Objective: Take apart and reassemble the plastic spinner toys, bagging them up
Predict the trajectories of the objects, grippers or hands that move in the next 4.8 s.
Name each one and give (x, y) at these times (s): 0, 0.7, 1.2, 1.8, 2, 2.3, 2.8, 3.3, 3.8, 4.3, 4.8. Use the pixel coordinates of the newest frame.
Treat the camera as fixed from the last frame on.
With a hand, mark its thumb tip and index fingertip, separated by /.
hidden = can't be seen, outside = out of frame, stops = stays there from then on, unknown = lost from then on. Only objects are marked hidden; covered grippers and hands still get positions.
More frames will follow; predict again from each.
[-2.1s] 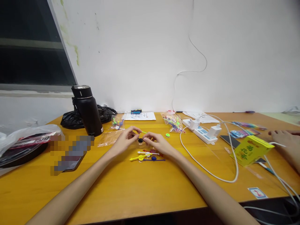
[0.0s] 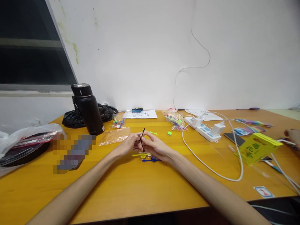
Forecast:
black spinner arrow: (142, 139) (160, 125) (150, 134) stops
black round spinner base: hidden hidden (140, 140) (140, 141) (140, 140) (142, 134) (151, 127) (165, 129) stops
white spinner arrow: (149, 152) (149, 152) (149, 152) (149, 152) (149, 152) (149, 152) (149, 152) (150, 153) (151, 150) (150, 146) (146, 136)
white round spinner base: (150, 154) (150, 154) (150, 154) (150, 154) (150, 154) (150, 154) (150, 154) (149, 154) (149, 151) (149, 148) (143, 135)
left hand: (141, 138)/(145, 141) (143, 134)/(140, 139) (145, 141)/(145, 143) (145, 142)/(146, 144) (146, 141)/(146, 143) (142, 131)/(145, 132) (146, 136)/(146, 139) (151, 153)/(151, 151) (152, 151)/(150, 152) (151, 147)/(149, 148) (145, 135)/(143, 134)
right hand: (144, 138)/(142, 139) (159, 124)/(159, 125) (154, 136)/(150, 134) (154, 132)/(154, 133) (153, 132)/(153, 133) (150, 130)/(149, 128) (151, 131)/(150, 129) (164, 129)/(164, 127) (158, 128)/(156, 129) (156, 129)/(153, 130) (147, 137)/(145, 137)

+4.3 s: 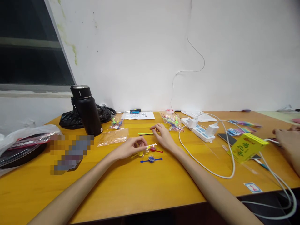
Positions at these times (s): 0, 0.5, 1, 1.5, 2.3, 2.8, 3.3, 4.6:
white spinner arrow: (148, 146) (144, 136) (143, 135) (145, 134) (150, 127) hidden hidden hidden
white round spinner base: (147, 148) (141, 136) (141, 135) (143, 135) (140, 135) (138, 135) (154, 128) hidden
yellow spinner arrow: (141, 153) (141, 153) (141, 153) (141, 153) (141, 153) (141, 153) (141, 153) (142, 146)
yellow round spinner base: (141, 154) (141, 154) (141, 154) (141, 154) (141, 154) (141, 154) (141, 154) (141, 146)
left hand: (148, 147)/(147, 148) (143, 136)/(141, 135) (142, 134)/(138, 131) (145, 136)/(147, 135) (138, 135)/(140, 135) (141, 135)/(143, 132) (144, 140)/(146, 137) (140, 137)/(142, 134)
right hand: (153, 130)/(151, 131) (145, 138)/(143, 137) (144, 137)/(142, 136) (145, 137)/(142, 133) (152, 129)/(151, 129) (148, 132)/(144, 129) (154, 130)/(154, 128) (152, 135)/(148, 134)

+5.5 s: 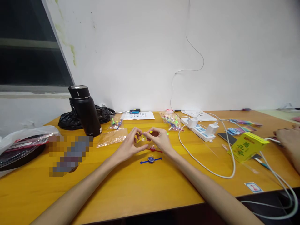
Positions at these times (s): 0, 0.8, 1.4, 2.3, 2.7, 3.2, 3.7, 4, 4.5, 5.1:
yellow spinner arrow: (140, 137) (142, 133) (145, 131) (146, 134) stops
yellow round spinner base: (138, 135) (141, 133) (139, 136) (143, 139) (140, 136) (157, 125) (157, 131) stops
red spinner arrow: (154, 150) (154, 150) (154, 150) (154, 150) (154, 150) (154, 150) (154, 150) (154, 151) (149, 142) (141, 136)
red round spinner base: (153, 149) (153, 149) (153, 149) (153, 149) (153, 149) (153, 149) (153, 149) (150, 147) (146, 142) (139, 135)
left hand: (148, 144)/(144, 137) (142, 133)/(143, 134) (141, 134)/(141, 141) (144, 135)/(143, 140) (140, 132)/(143, 137) (143, 137)/(143, 141) (145, 147)/(149, 145) (150, 153)/(157, 151) (148, 143)/(148, 142) (139, 132)/(143, 133)
right hand: (144, 133)/(145, 136) (143, 135)/(141, 131) (146, 131)/(145, 132) (148, 132)/(144, 132) (141, 140)/(139, 134) (158, 126)/(157, 124) (157, 131)/(158, 130) (157, 132)/(157, 130) (156, 129)/(156, 127) (145, 137)/(143, 137)

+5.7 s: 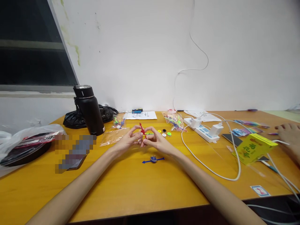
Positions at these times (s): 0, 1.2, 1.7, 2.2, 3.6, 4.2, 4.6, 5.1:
red spinner arrow: (143, 131) (144, 133) (145, 134) stops
red round spinner base: (142, 132) (143, 137) (144, 138) hidden hidden hidden (136, 134) (142, 134)
left hand: (142, 133)/(143, 130) (144, 133)/(144, 139) (145, 135)/(147, 141) (148, 139)/(148, 146) (130, 127)/(129, 126) (138, 131)/(137, 130) (138, 130)/(140, 129) (141, 130)/(146, 130)
right hand: (144, 141)/(144, 134) (145, 136)/(142, 134) (146, 137)/(145, 136) (148, 140)/(145, 140) (153, 134)/(153, 135) (150, 136)/(148, 135) (147, 133)/(144, 130) (143, 136)/(143, 132)

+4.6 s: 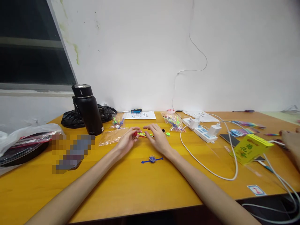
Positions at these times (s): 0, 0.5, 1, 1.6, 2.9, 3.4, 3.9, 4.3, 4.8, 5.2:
red round spinner base: (135, 134) (141, 134) (166, 124) (168, 129) stops
blue spinner arrow: (152, 161) (152, 161) (152, 161) (154, 159) (144, 135) (145, 134) (144, 137) (149, 128) (144, 133) (144, 128)
blue round spinner base: (152, 159) (152, 159) (152, 159) (152, 159) (142, 134) (144, 133) (142, 137) (141, 142) (135, 134) (132, 130)
left hand: (137, 130)/(139, 129) (140, 130)/(145, 130) (148, 143)/(150, 142) (153, 161)/(157, 155) (141, 131)/(142, 133) (144, 133)/(145, 131) (144, 135)/(143, 139) (143, 135)/(142, 140) (143, 133)/(142, 135) (139, 129)/(138, 132)
right hand: (146, 132)/(143, 130) (142, 136)/(142, 132) (166, 126)/(166, 124) (168, 129)/(168, 128) (148, 135)/(142, 130) (145, 133)/(141, 130) (145, 134)/(143, 136) (149, 128)/(148, 129) (146, 135)/(144, 133) (151, 129)/(149, 129)

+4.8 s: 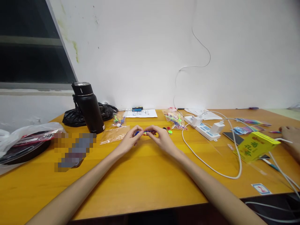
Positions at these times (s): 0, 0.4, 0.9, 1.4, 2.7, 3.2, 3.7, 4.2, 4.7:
blue round spinner base: (136, 133) (133, 129) (133, 128) hidden (153, 125) (174, 133) (175, 134) stops
left hand: (145, 131)/(143, 134) (141, 127)/(139, 130) (140, 126)/(140, 130) (129, 125)/(130, 124) (143, 131)/(146, 133) (144, 134)/(147, 137) (144, 142)/(147, 145) (144, 142)/(147, 145) (139, 140)/(143, 138)
right hand: (147, 133)/(145, 131) (152, 127)/(151, 127) (152, 129)/(151, 129) (152, 133)/(151, 134) (153, 128)/(151, 123) (173, 134)/(172, 133) (168, 133)/(166, 132) (150, 140)/(149, 140) (153, 138)/(150, 136)

